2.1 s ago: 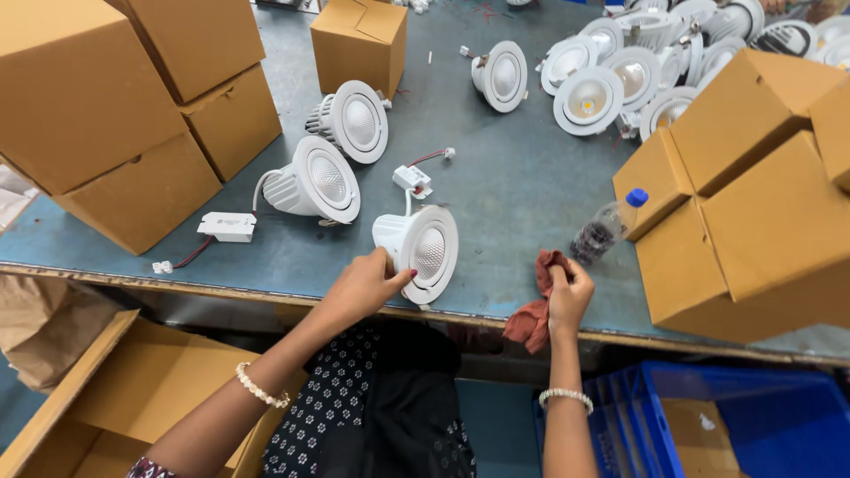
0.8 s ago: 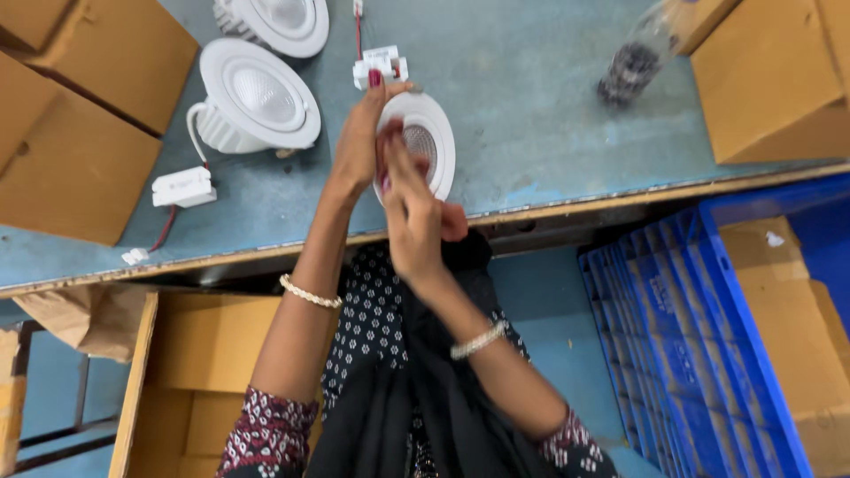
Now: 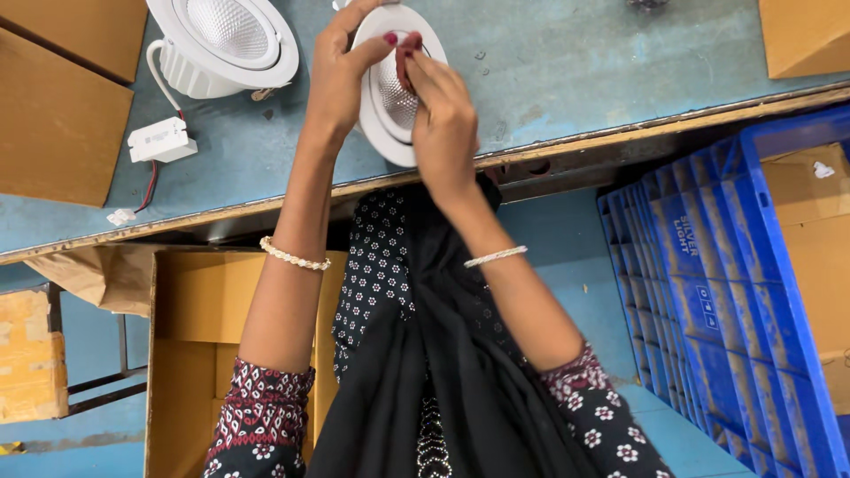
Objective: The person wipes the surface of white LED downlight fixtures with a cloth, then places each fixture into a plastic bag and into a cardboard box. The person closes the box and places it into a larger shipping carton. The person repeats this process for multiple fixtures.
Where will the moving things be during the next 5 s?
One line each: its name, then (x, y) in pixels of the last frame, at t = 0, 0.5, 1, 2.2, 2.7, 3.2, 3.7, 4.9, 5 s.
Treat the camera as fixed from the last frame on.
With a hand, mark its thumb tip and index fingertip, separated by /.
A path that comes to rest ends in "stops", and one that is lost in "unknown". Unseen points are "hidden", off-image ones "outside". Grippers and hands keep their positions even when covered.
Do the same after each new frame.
white LED downlight: (397, 85) (401, 87) (400, 89) (412, 85) (418, 86) (401, 88) (384, 64) outside outside
white LED downlight: outside outside outside outside outside outside outside (365, 87) (406, 114)
reddish cleaning cloth: (409, 64) (431, 121) (433, 146) (368, 28) (383, 40) (450, 113) outside hidden hidden
left hand: (386, 38)/(395, 9) (380, 46)/(391, 9) (376, 53)/(390, 21) (383, 35)/(381, 14) (362, 18)/(391, 8) (408, 76)/(365, 3) (406, 82)/(351, 11) outside outside
right hand: (428, 90)/(411, 56) (444, 148)/(435, 109) (437, 173)/(432, 144) (348, 68)/outside (370, 82)/(376, 13) (467, 97)/(456, 64) outside (458, 134)/(483, 118) (449, 152)/(476, 137)

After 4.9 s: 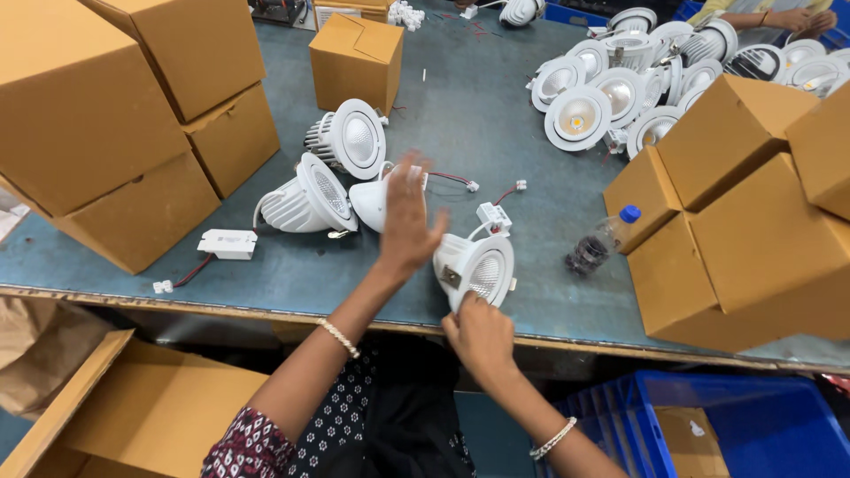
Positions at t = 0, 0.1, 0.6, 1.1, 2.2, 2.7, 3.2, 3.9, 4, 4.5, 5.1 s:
white LED downlight: (475, 270) (475, 286) (481, 280) (481, 284) (475, 289) (474, 285) (465, 290) (451, 288) (461, 286) (475, 270) (475, 270)
reddish cleaning cloth: hidden hidden (465, 323) (467, 321) (469, 333) (456, 321) (475, 258) (487, 267) (497, 285) (648, 254) (583, 276)
left hand: (445, 211)/(427, 163) (485, 237)/(474, 204) (458, 229)/(469, 240) (456, 237)/(461, 246) (457, 262)/(467, 252) (457, 246)/(456, 252) (453, 257)/(456, 245) (458, 251)/(462, 244) (460, 244)/(463, 238) (547, 343)/(571, 320) outside
right hand: (447, 314)/(468, 308) (438, 324)/(460, 320) (431, 307)/(451, 271) (437, 315)/(457, 281) (440, 355)/(466, 328) (415, 323)/(440, 288) (451, 265)/(455, 228) (462, 273)/(469, 242) (478, 300)/(491, 272) (647, 248)/(665, 240) (454, 390)/(441, 383)

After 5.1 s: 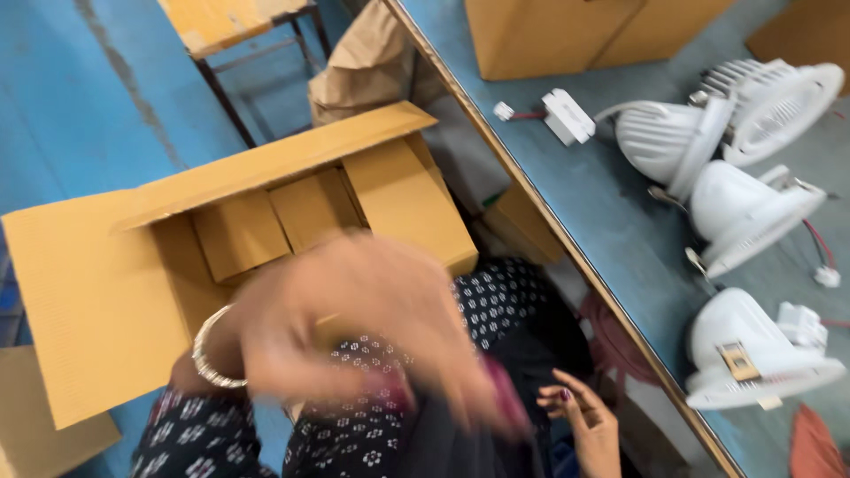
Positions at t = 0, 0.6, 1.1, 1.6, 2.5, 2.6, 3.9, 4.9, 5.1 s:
small brown cardboard box: outside outside outside (582, 201) (630, 248) (626, 246) (665, 256) (672, 212) (672, 212)
clear plastic bag: hidden hidden hidden hidden hidden hidden (633, 271) (744, 408) outside
left hand: (388, 377)/(441, 371) (471, 48)/outside outside (524, 276)/(532, 247) (552, 256)/(563, 174) (547, 255)/(554, 172) (600, 239)/(572, 250) outside (684, 475)/outside
right hand: (572, 393)/(563, 375) (569, 362)/(564, 348) (593, 198)/(611, 154) (714, 206)/(679, 193) (551, 274)/(640, 196) (553, 269)/(631, 201) (645, 331)/(691, 301) outside outside

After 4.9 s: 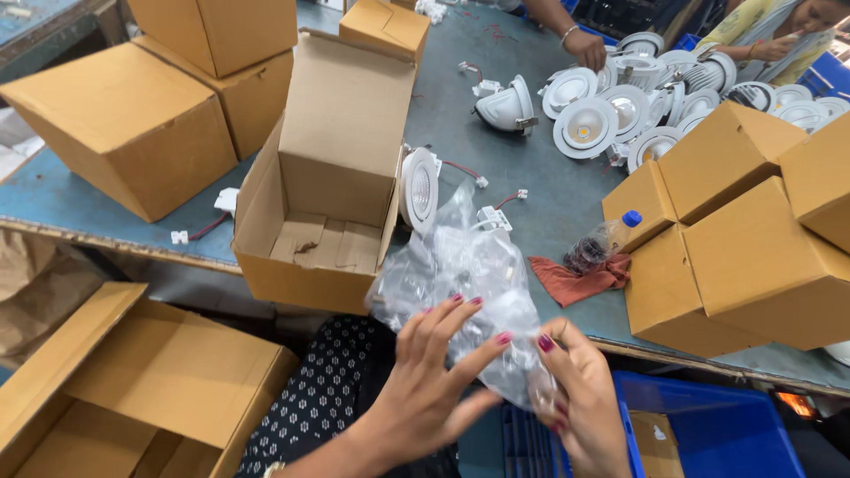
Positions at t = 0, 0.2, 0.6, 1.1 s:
clear plastic bag: (465, 292) (521, 346) (481, 379) (401, 356)
left hand: (486, 393)/(488, 328) (468, 362)/(487, 339) (468, 350)/(462, 368) (315, 362)/(309, 378)
right hand: (549, 345)/(545, 349) (624, 350)/(605, 368) (516, 375)/(516, 354) (450, 301)/(486, 273)

